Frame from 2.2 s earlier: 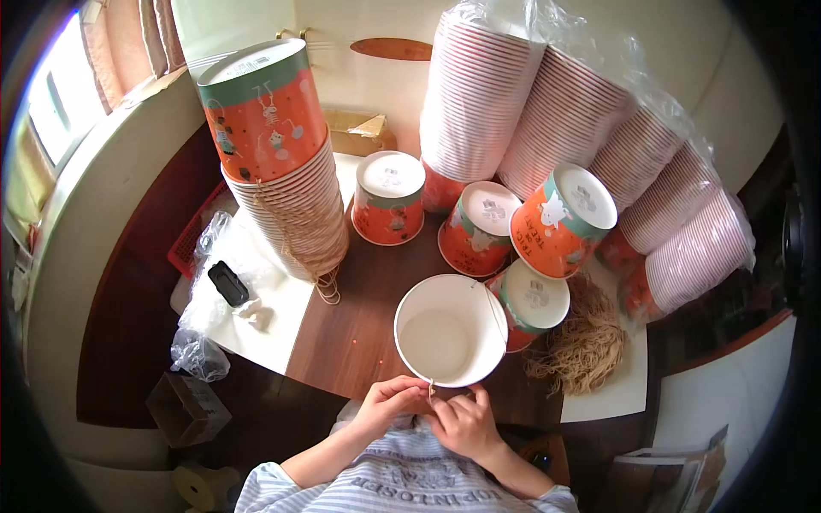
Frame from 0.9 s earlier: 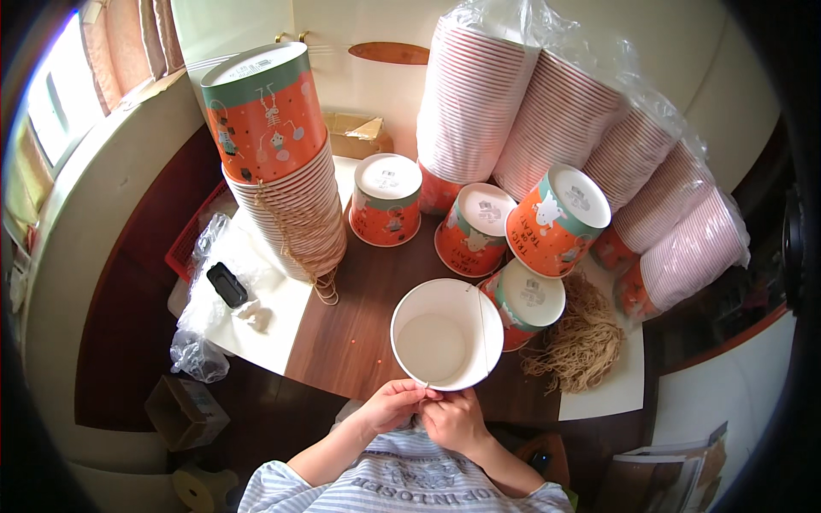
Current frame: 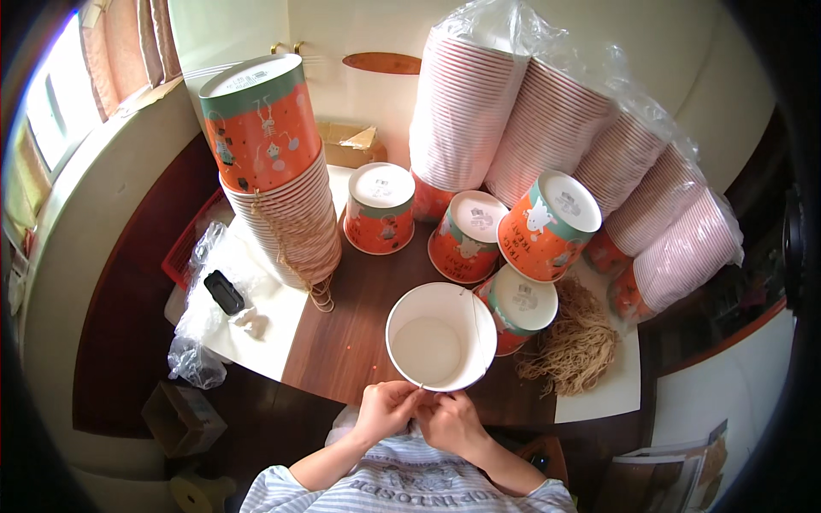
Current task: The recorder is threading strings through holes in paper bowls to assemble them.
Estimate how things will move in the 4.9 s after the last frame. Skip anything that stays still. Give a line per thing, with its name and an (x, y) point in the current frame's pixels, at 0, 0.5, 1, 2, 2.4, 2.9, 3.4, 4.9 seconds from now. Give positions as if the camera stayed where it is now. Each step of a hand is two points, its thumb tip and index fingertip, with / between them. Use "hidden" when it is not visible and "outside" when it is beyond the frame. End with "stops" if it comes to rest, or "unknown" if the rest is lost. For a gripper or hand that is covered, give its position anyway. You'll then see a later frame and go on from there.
orange paper bowl with green band: (441, 336) (445, 350) outside (252, 66) (267, 108) (264, 112) (269, 115) (274, 117)
tan twine string: (425, 391) (447, 419) (369, 94) (350, 131) (346, 139) (324, 162) (297, 176) (294, 183)
left hand: (420, 391)/(422, 388) (399, 347)/(388, 350) (259, 57)/(250, 50) (331, 99)/(333, 92) (284, 76)/(258, 49) (221, 77)/(198, 74) (230, 174)/(237, 149) (264, 198)/(234, 158)
right hand: (425, 413)/(425, 412) (434, 440)/(452, 440) (354, 200)/(341, 174) (342, 148)/(337, 133) (342, 176)/(338, 160) (327, 178)/(327, 167) (315, 186)/(308, 175) (315, 188)/(315, 187)

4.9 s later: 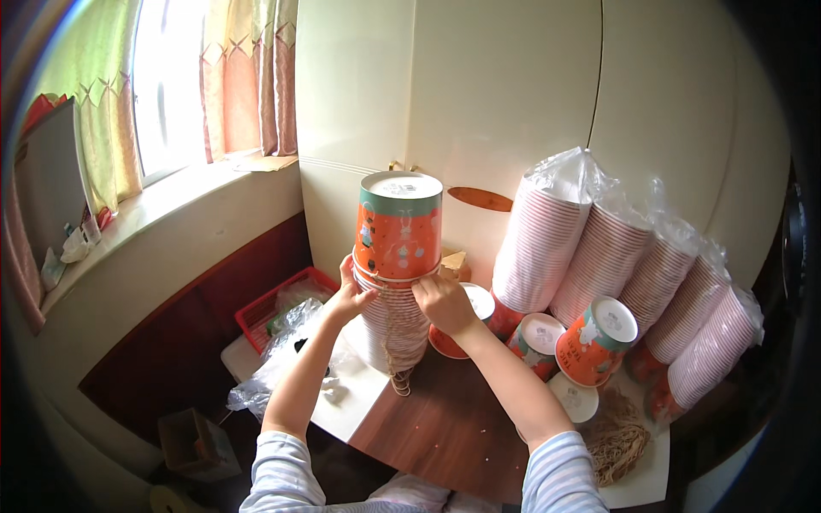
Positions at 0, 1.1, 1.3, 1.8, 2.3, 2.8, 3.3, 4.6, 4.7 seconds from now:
left hand: (379, 291)/(353, 250) (375, 286)/(352, 253) (376, 287)/(353, 254) (403, 238)/(401, 193) (410, 233)/(405, 196) (411, 230)/(403, 198) (409, 231)/(402, 199) (387, 202)/(391, 201) (388, 202)/(392, 201)
right hand: (424, 292)/(424, 292) (425, 286)/(425, 282) (420, 291)/(422, 287) (406, 307)/(413, 304) (402, 300)/(405, 297) (397, 295)/(402, 292) (397, 290)/(400, 287) (407, 291)/(411, 295) (407, 293)/(410, 294)

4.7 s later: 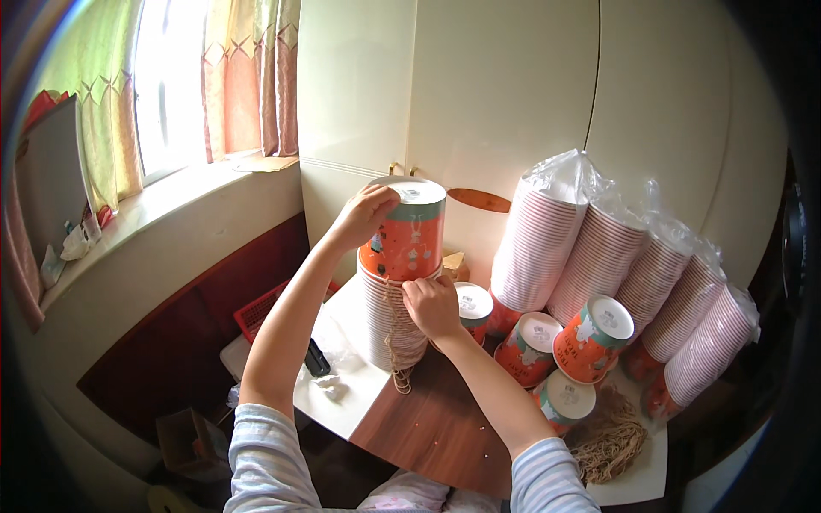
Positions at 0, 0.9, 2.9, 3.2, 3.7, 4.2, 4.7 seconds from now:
orange paper bowl with green band: (593, 339) (593, 339) (476, 449) (498, 447) (508, 446) stops
tan twine string: hidden hidden hidden hidden (579, 460) (600, 433) (542, 435)
left hand: (391, 203)/(395, 202) (391, 207)/(396, 201) (419, 460)/(434, 429) (438, 460)/(451, 432) (443, 447)/(448, 423) (455, 437)/(462, 419) (524, 443)/(527, 426)
right hand: (408, 292)/(411, 292) (442, 339)/(444, 326) (555, 465)/(554, 461) (577, 466)/(580, 463) (579, 470)/(585, 461) (614, 423)/(607, 426) (554, 423)/(546, 419)

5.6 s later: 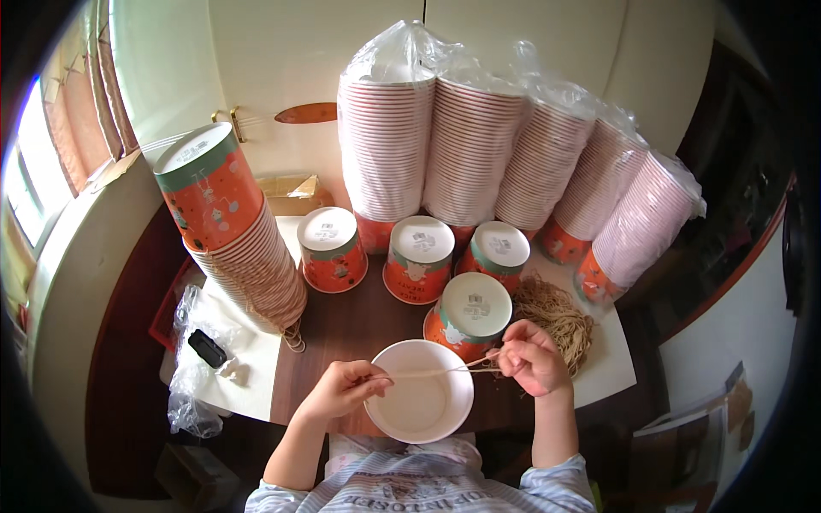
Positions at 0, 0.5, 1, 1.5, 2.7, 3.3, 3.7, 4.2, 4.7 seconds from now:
tan twine string: (443, 371) (432, 370) (450, 371) (459, 366) (380, 382) (377, 382) (364, 397) (374, 392) (374, 384)
left hand: (385, 381)/(391, 381) (342, 386)/(343, 397) (393, 386)/(382, 386) (359, 381)/(367, 368) (365, 390)/(370, 373) (362, 388)/(367, 377) (337, 408)/(339, 411) (357, 384)/(363, 378) (366, 381)/(369, 378)
right hand: (512, 345)/(507, 337) (542, 338)/(537, 329) (395, 396)/(387, 359) (385, 382)/(387, 382) (386, 385)/(387, 384) (386, 383)/(386, 382) (386, 384)/(380, 375) (391, 391)/(380, 381) (399, 387)/(382, 393)

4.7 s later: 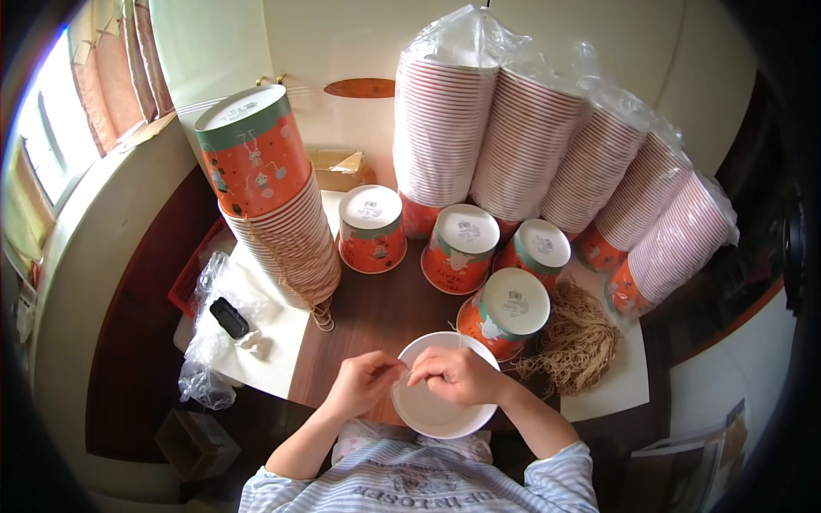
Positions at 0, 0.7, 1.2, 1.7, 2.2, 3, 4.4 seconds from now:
tan twine string: (407, 372) (412, 378) (399, 389) (397, 378) stops
left hand: (398, 369)/(400, 366) (403, 380)/(403, 379) (392, 376)/(395, 376) (390, 381)/(388, 377) (391, 385)/(389, 372) (370, 394)/(372, 389) (390, 393)/(387, 377)
right hand: (433, 378)/(415, 383) (415, 385)/(419, 375) (396, 418)/(401, 412) (398, 389)/(401, 382) (402, 388)/(405, 385) (406, 387)/(406, 384) unknown

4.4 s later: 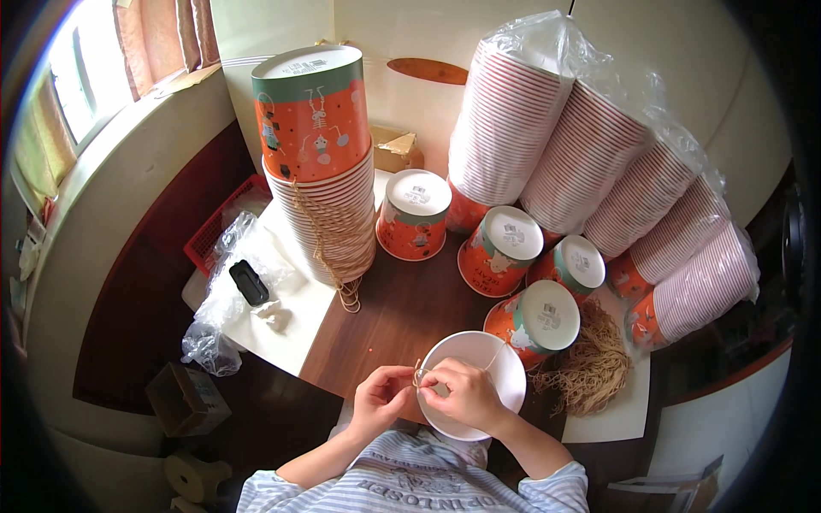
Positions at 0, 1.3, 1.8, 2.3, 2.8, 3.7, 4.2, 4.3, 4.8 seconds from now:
orange paper bowl with green band: (471, 385) (471, 385) (471, 385) (471, 385) (471, 385) (471, 385) (471, 385) (471, 385) (453, 375)
tan twine string: (418, 374) (417, 381) (419, 382) (421, 379) (417, 382) (419, 379) (401, 405) (399, 410) (406, 426)
left hand: (411, 388)/(411, 370) (402, 377)/(405, 380) (407, 379)/(410, 381) (414, 384)/(412, 379) (403, 383)/(402, 384) (398, 377)/(399, 380) (388, 393)/(390, 392) (383, 394)/(383, 386) (412, 379)/(400, 351)

